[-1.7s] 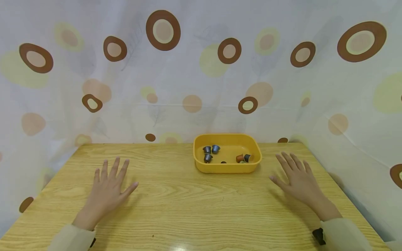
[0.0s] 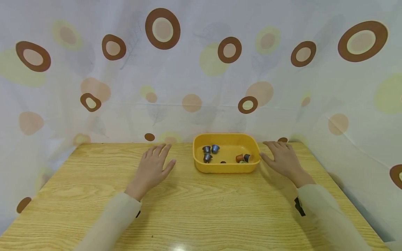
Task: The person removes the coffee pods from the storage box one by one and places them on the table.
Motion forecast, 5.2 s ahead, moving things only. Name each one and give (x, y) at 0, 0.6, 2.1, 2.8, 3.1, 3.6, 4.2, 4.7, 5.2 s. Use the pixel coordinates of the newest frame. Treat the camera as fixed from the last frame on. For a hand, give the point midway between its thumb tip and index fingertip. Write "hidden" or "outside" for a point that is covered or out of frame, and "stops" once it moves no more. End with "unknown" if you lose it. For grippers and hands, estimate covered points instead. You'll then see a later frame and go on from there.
yellow plastic storage box: (227, 153) (227, 153) (226, 153) (226, 153) (225, 154) (222, 157) (217, 161) (213, 165) (207, 169)
orange coffee pod: (239, 158) (239, 158) (239, 158) (239, 159) (237, 160) (235, 163) (232, 167) (228, 170) (224, 175)
black coffee pod: (247, 158) (247, 158) (247, 158) (246, 159) (246, 160) (243, 163) (240, 166) (236, 170) (232, 174)
left hand: (179, 152) (193, 150) (203, 150) (202, 151) (200, 151) (197, 154) (192, 159) (187, 163) (181, 168)
right hand: (264, 148) (258, 146) (257, 147) (257, 148) (255, 150) (253, 152) (249, 156) (245, 159) (241, 163)

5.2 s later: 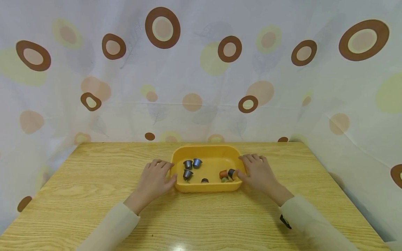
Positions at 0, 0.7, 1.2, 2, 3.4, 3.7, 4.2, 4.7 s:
yellow plastic storage box: (207, 169) (201, 174) (198, 177) (194, 182) stops
orange coffee pod: (224, 174) (218, 180) (215, 184) (213, 188) stops
black coffee pod: (232, 174) (227, 179) (224, 183) (222, 187) stops
left hand: (181, 168) (173, 175) (169, 178) (165, 183) (165, 176) (166, 172) stops
right hand: (241, 162) (235, 168) (233, 171) (231, 176) (228, 171) (223, 171) (217, 175) (215, 181)

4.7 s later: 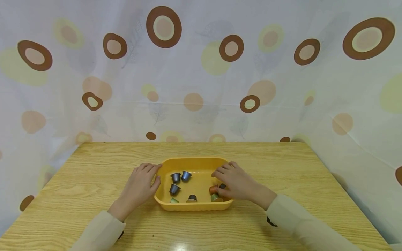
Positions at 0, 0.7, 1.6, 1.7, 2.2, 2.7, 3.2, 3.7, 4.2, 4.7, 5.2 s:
orange coffee pod: (214, 190) (213, 189) (214, 188) (214, 188) (214, 186) (218, 181) (222, 174) (228, 166) (239, 160) (247, 163) (248, 167)
right hand: (216, 181) (219, 188) (219, 189) (219, 188) (217, 185) (218, 180) (221, 172) (228, 165) (238, 159) (245, 162) (246, 165)

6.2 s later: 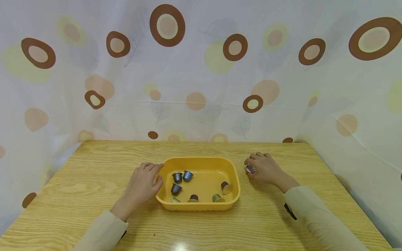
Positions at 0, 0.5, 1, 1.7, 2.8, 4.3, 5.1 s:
right hand: (249, 168) (248, 167) (243, 163) (232, 167) (226, 183) stops

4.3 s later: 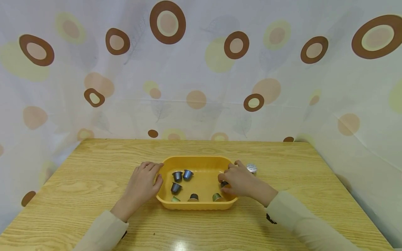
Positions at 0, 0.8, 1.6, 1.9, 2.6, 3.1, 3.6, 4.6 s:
black coffee pod: (224, 185) (223, 184) (223, 183) (222, 180) (225, 175) (230, 169) (241, 165) (260, 171)
right hand: (225, 185) (225, 183) (225, 182) (225, 180) (227, 175) (231, 168) (240, 163) (257, 170)

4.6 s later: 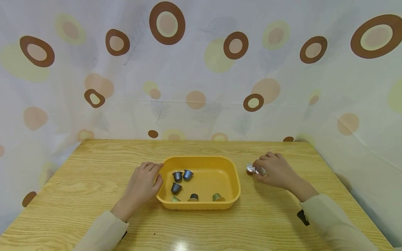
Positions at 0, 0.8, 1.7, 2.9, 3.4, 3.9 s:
right hand: (257, 170) (264, 170) (262, 169) (256, 163) (246, 164) (234, 170)

